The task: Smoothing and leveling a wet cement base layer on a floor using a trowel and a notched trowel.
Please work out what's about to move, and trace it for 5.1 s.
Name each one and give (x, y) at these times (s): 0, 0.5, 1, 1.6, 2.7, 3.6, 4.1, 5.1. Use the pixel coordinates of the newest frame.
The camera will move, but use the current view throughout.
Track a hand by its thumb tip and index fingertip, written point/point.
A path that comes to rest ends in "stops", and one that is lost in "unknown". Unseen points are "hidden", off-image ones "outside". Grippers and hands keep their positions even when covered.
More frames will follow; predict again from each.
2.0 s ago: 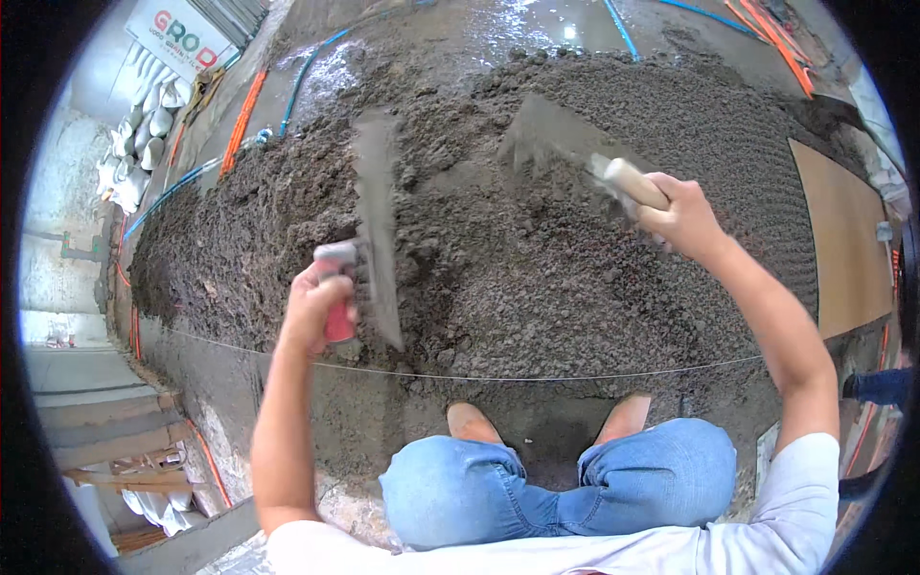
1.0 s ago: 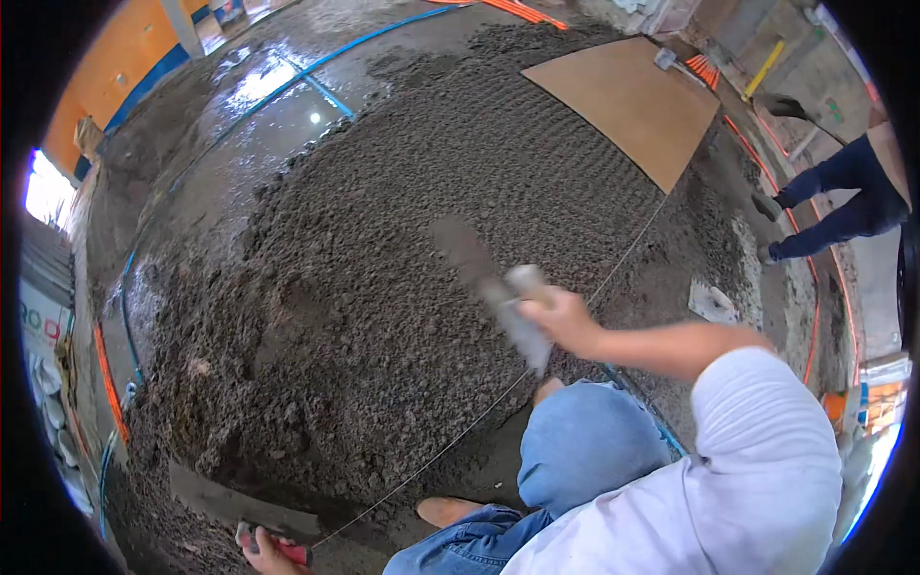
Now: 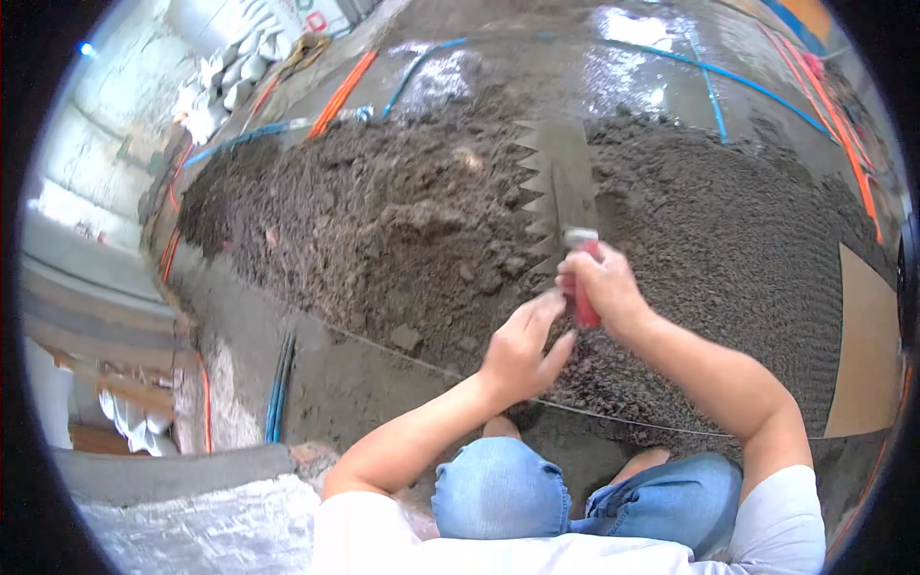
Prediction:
red-handled notched trowel: (566, 216) (393, 315) (476, 249) (471, 222) (545, 195) (441, 222) (411, 260) (377, 176)
left hand: (558, 338)/(548, 314) (534, 450)/(528, 463) (531, 449)/(526, 466) (526, 448)/(520, 463) (531, 447)/(527, 460) (542, 444)/(539, 462) (544, 441)/(542, 456) (545, 442)/(546, 454)
right hand: (569, 260)/(567, 265) (406, 304)/(419, 315) (467, 229)/(472, 234) (483, 201)/(487, 204) (567, 218)/(570, 216) (444, 250)/(449, 248) (428, 285)/(418, 284) (393, 205)/(395, 200)

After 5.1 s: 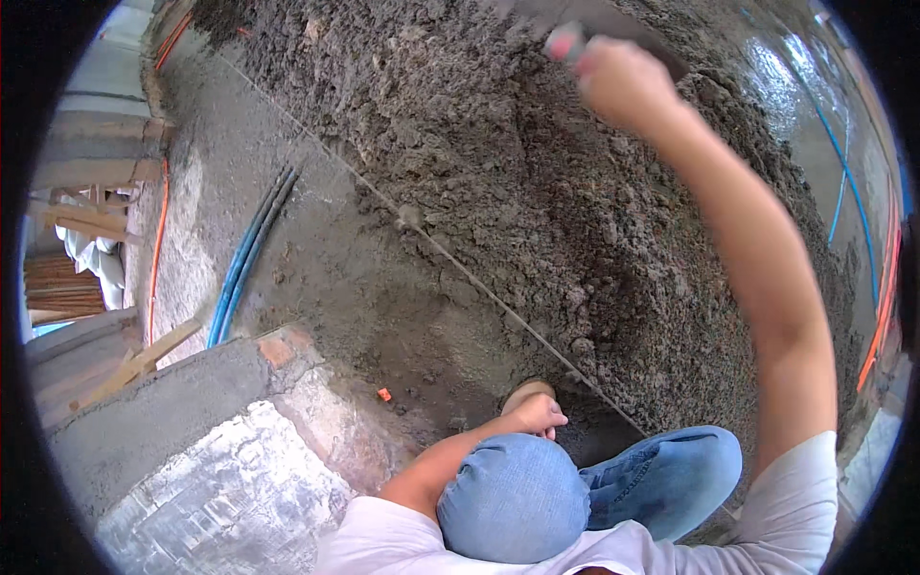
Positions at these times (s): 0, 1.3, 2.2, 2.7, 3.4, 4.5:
red-handled notched trowel: (582, 36) (623, 214) (562, 230) (477, 148) (477, 121) (407, 148)
right hand: (585, 86)/(584, 79) (631, 275)/(636, 268) (561, 303)/(566, 290) (490, 204)/(490, 194) (469, 171)/(469, 165) (399, 180)/(423, 187)

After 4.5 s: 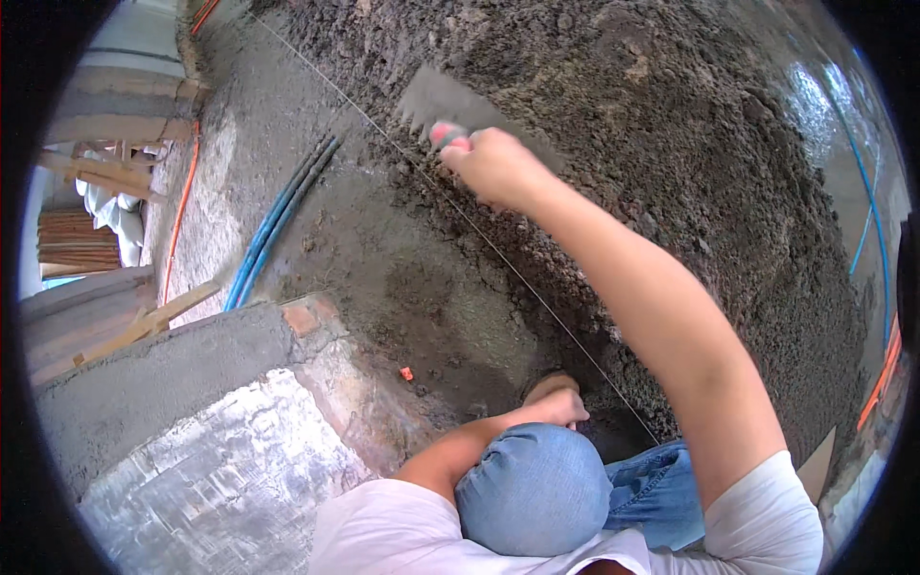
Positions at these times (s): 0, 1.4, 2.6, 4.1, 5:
red-handled notched trowel: (467, 124) (682, 237) (635, 324) (781, 206) (697, 139)
left hand: (591, 418)/(577, 428) (580, 415)/(566, 427) (580, 410)/(565, 419) (560, 410)/(551, 419) (570, 415)/(563, 424)
right hand: (456, 154)/(477, 165) (685, 311)/(689, 313) (636, 379)/(642, 378) (768, 245)/(767, 251) (672, 156)/(675, 160)

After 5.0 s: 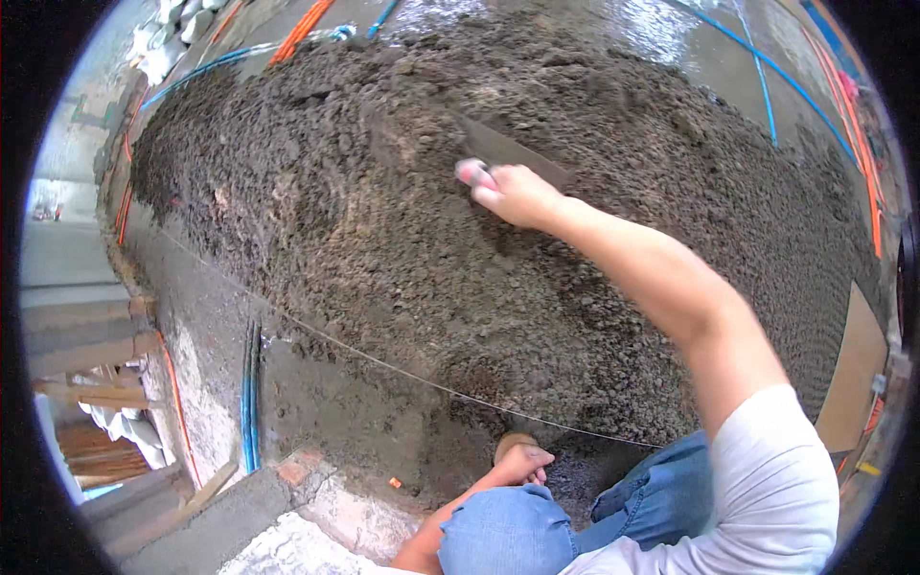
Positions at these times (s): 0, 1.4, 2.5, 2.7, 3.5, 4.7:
red-handled notched trowel: (500, 158) (325, 181) (327, 277) (318, 204) (319, 205) (333, 296)
left hand: (551, 455)/(550, 464) (566, 450)/(564, 459) (566, 451)/(566, 457) (566, 450)/(567, 455) (567, 454)/(565, 461) (565, 455)/(562, 462)
right hand: (482, 195)/(495, 191) (328, 233)/(353, 224) (349, 313)/(371, 306) (318, 242)/(340, 234) (326, 245)/(346, 239) (345, 340)/(362, 331)

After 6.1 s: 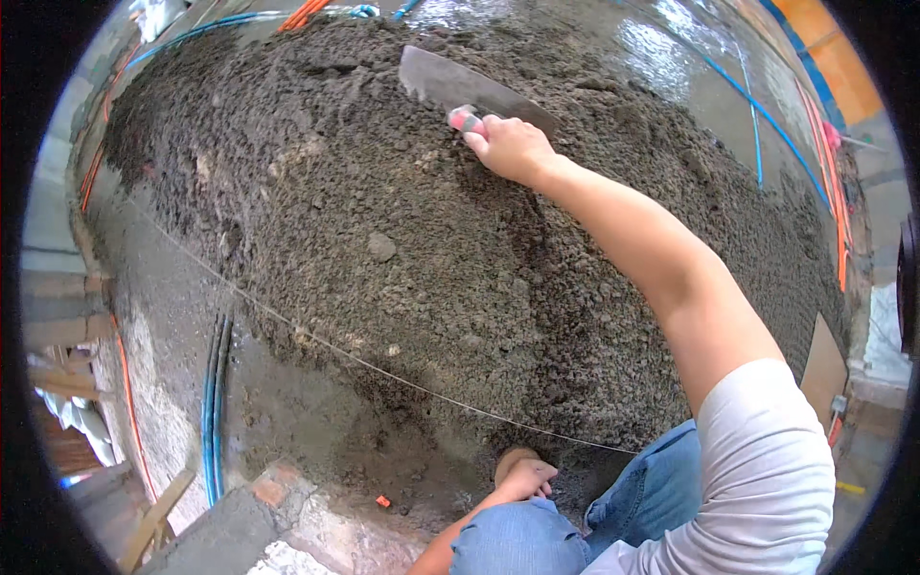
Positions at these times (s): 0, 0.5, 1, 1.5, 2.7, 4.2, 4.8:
red-handled notched trowel: (471, 95) (529, 65) (564, 115) (401, 163) (367, 188) (677, 149) (759, 214)
left hand: (554, 469)/(556, 477) (554, 468)/(557, 474) (549, 472)/(550, 477) (557, 467)/(557, 475) (556, 471)/(556, 475) (534, 468)/(533, 477) (535, 465)/(533, 473)
right hand: (473, 138)/(490, 136) (517, 87)/(531, 89) (567, 159)/(581, 164) (422, 213)/(445, 204) (371, 236)/(392, 230) (664, 170)/(664, 175) (741, 225)/(741, 233)

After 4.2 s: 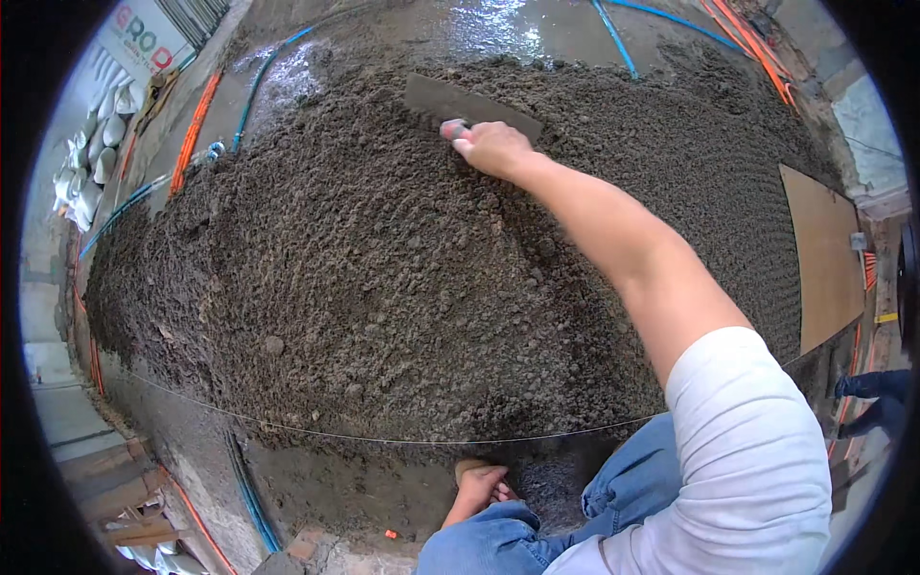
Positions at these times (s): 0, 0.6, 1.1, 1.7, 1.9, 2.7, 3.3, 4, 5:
red-handled notched trowel: (467, 112) (617, 106) (427, 150) (546, 110) (406, 130) (543, 104) (492, 278) (622, 107) (306, 284)
left hand: (503, 468)/(508, 477) (504, 465)/(509, 473) (501, 466)/(505, 475) (509, 466)/(514, 476) (514, 466)/(518, 479) (508, 466)/(512, 478) (500, 463)/(506, 476) (500, 466)/(504, 472) (523, 461)/(528, 476)
right hand: (460, 143)/(476, 143) (599, 132)/(611, 139) (429, 175)/(449, 181) (524, 138)/(535, 142) (391, 163)/(403, 163) (532, 134)/(546, 139) (521, 337)/(531, 326) (617, 130)/(622, 140) (334, 313)/(344, 301)

